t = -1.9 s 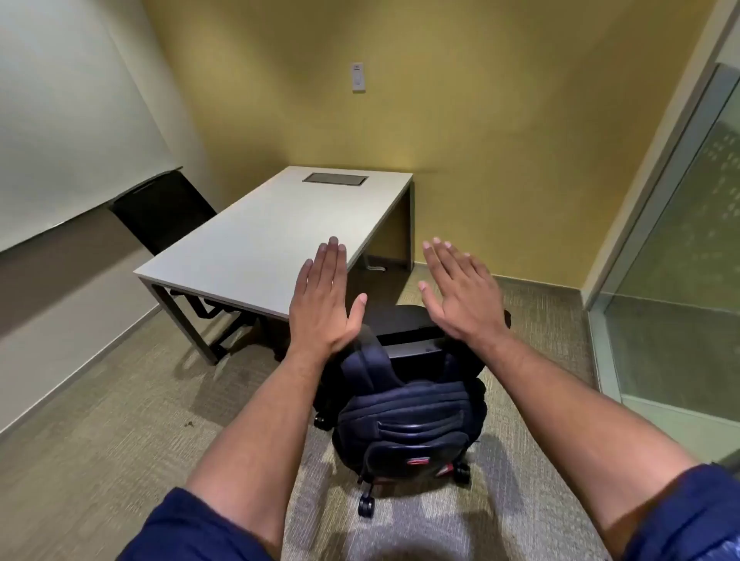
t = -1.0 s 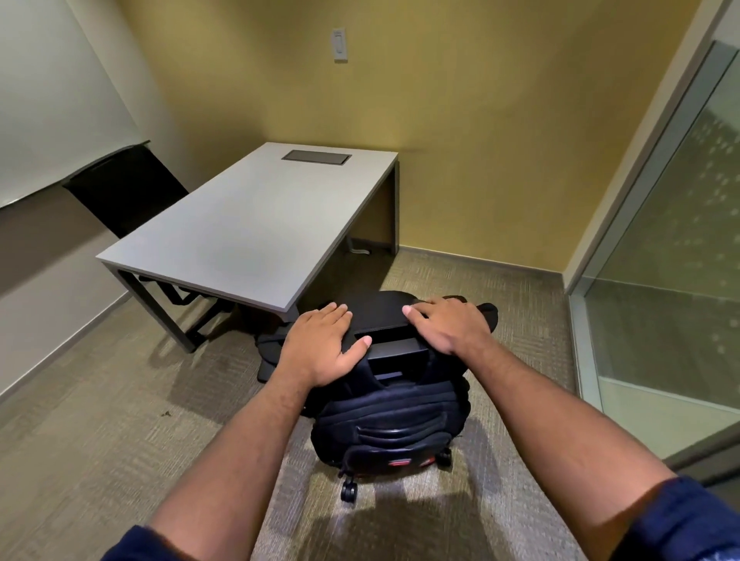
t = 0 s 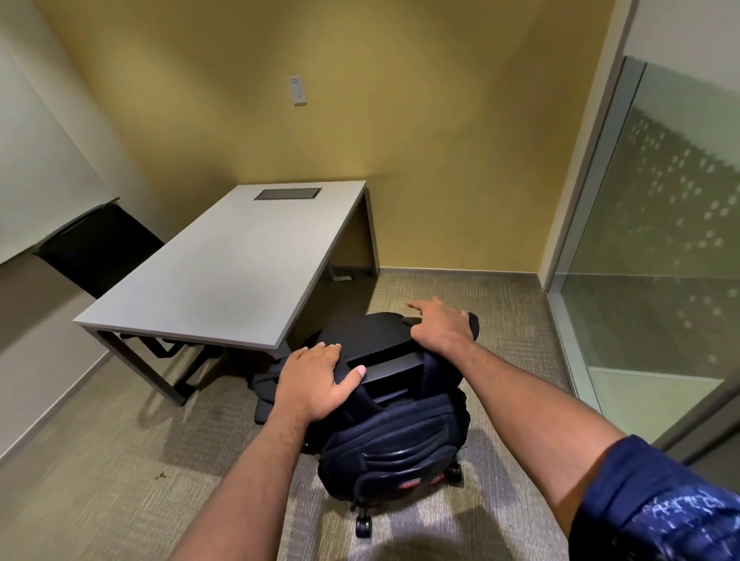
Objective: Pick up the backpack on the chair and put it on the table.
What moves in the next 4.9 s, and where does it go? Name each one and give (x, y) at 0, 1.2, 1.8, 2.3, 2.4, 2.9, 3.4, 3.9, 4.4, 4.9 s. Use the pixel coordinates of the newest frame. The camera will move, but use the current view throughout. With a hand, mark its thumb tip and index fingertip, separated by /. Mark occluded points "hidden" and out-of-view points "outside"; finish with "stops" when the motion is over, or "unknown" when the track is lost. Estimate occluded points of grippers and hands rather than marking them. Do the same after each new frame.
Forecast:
black backpack with red logo: (393, 443) (405, 440) (404, 443) (397, 434) (396, 435) (389, 436) (384, 432) (397, 448) (426, 473) (484, 474)
left hand: (359, 366)/(338, 345) (373, 387)/(352, 360) (326, 412)/(336, 371) (314, 415)/(307, 363) (314, 412)/(303, 363) (299, 402)/(278, 366) (300, 390)/(266, 368) (315, 409)/(306, 379) (372, 439)/(387, 389) (439, 423)/(471, 384)
right hand: (421, 331)/(408, 303) (456, 312)/(461, 292) (453, 323)/(460, 298) (453, 318)/(458, 295) (453, 318)/(456, 294) (450, 317)/(456, 295) (455, 314)/(460, 294) (448, 313)/(455, 292) (462, 322)/(458, 300) (526, 316)/(519, 299)

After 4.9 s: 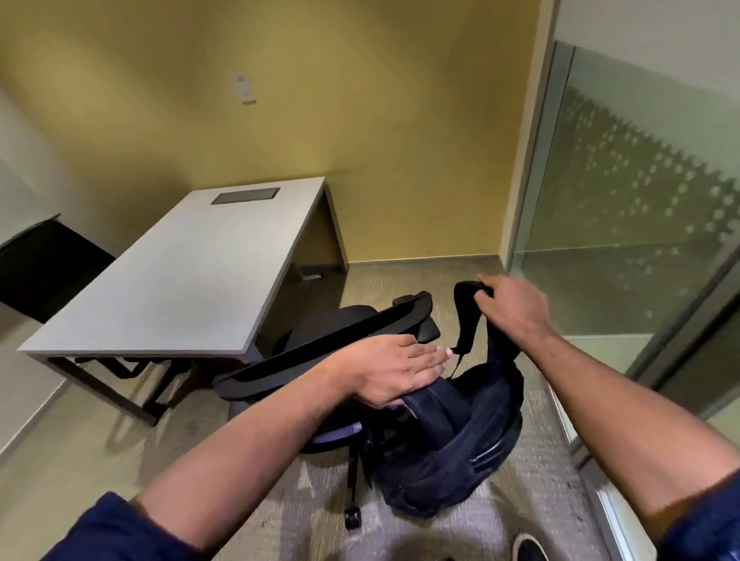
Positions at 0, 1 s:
black backpack with red logo: (449, 440) (549, 328)
left hand: (406, 398)/(433, 359) (519, 262)/(527, 255)
right hand: (481, 290)/(475, 274) (584, 241)/(583, 242)

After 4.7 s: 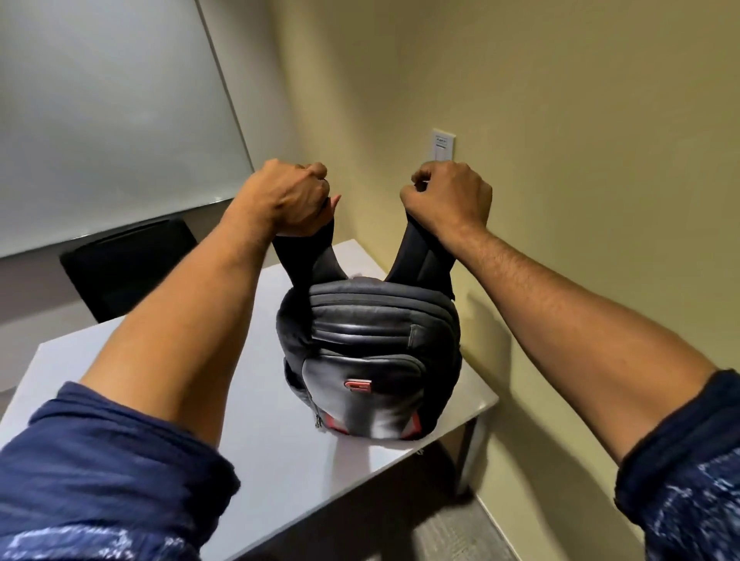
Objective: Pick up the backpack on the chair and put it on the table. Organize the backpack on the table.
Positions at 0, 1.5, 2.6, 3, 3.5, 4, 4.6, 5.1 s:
black backpack with red logo: (370, 356) (370, 350) (369, 352) (376, 353) (410, 340) (431, 333) (435, 333) (408, 341)
left hand: (342, 195)/(312, 192) (349, 273)/(326, 251) (363, 250)/(379, 236) (362, 248)/(395, 227) (405, 256)/(424, 218) (451, 260)/(458, 224) (437, 293)/(435, 259) (362, 309)/(354, 273)
right hand: (413, 185)/(416, 176) (360, 286)/(351, 244) (359, 276)/(384, 235) (353, 302)/(382, 232) (446, 265)/(435, 215) (456, 250)/(473, 218) (463, 260)/(482, 225) (362, 292)/(378, 261)

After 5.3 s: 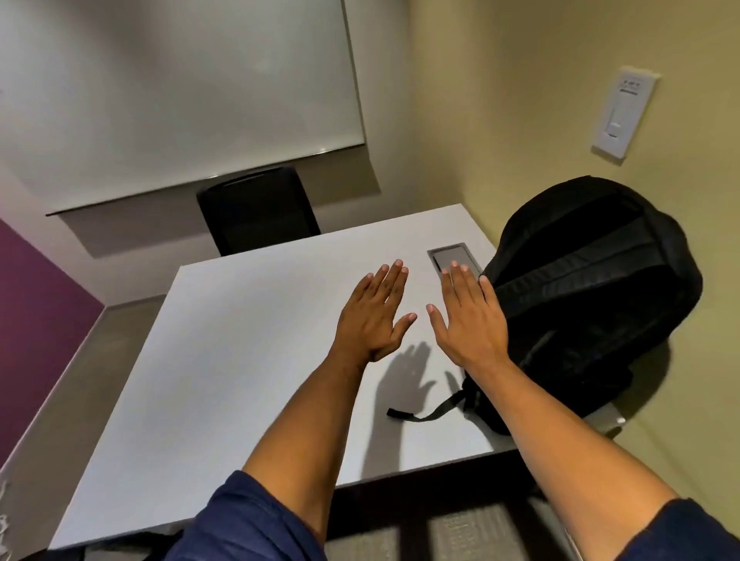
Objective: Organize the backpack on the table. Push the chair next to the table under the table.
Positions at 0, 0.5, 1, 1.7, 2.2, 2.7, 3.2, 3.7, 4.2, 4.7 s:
left hand: (412, 311)/(401, 270) (282, 392)/(264, 357) (217, 452)/(204, 416) outside/(227, 511) outside outside outside outside outside outside
right hand: (433, 305)/(451, 270) (339, 381)/(353, 348) (297, 437)/(314, 396) (337, 547)/(354, 477) outside outside outside outside outside outside

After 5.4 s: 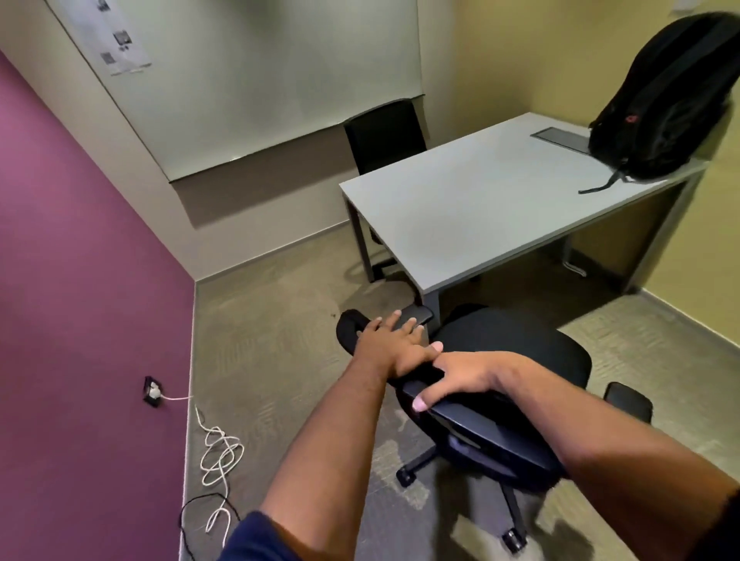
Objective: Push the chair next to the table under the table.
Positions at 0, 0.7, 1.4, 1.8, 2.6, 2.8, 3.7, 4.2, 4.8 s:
black wheeled office chair: (486, 405) (455, 408) (476, 406) (509, 413) (555, 394) (576, 379) (621, 338) (627, 280) (637, 243)
left hand: (438, 344)/(419, 323) (370, 408)/(387, 342) (457, 438)/(440, 387) (521, 440)/(496, 385) (674, 433)/(626, 388) (715, 411)/(663, 369) (693, 322)/(637, 295) (680, 255)/(636, 234) (670, 214)/(628, 204)
right hand: (414, 412)/(414, 387) (378, 414)/(420, 360) (468, 428)/(516, 400) (535, 387)/(575, 426) (683, 358)/(718, 392) (713, 342)/outside (690, 278)/(686, 291) (685, 217)/(678, 230) (673, 184)/(668, 202)

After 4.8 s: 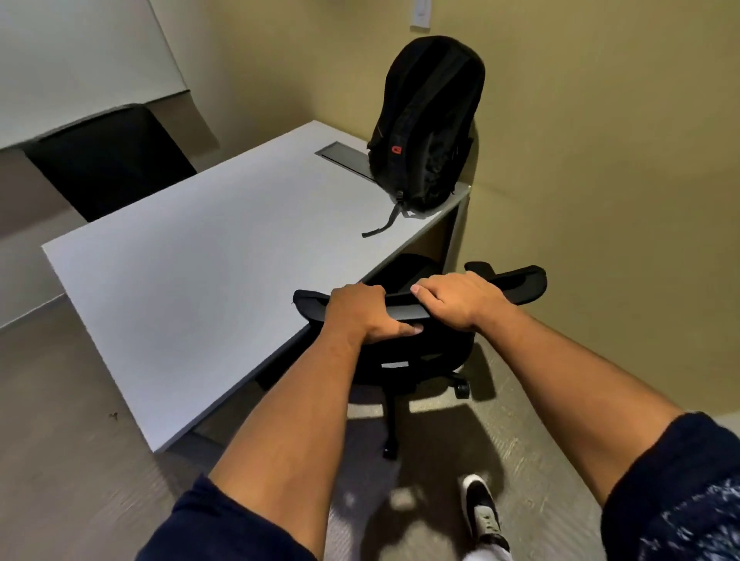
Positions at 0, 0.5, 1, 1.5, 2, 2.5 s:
black wheeled office chair: (405, 335) (422, 301) (400, 292) (381, 273) (387, 282) (388, 291)
left hand: (419, 330)/(379, 308) (430, 287)/(383, 287) (413, 280)/(366, 283) (401, 248)/(349, 233) (401, 251)/(359, 253) (358, 248)/(324, 221)
right hand: (415, 287)/(419, 298) (416, 252)/(419, 262) (393, 247)/(394, 254) (371, 227)/(358, 220) (375, 237)/(364, 230) (369, 225)/(358, 201)

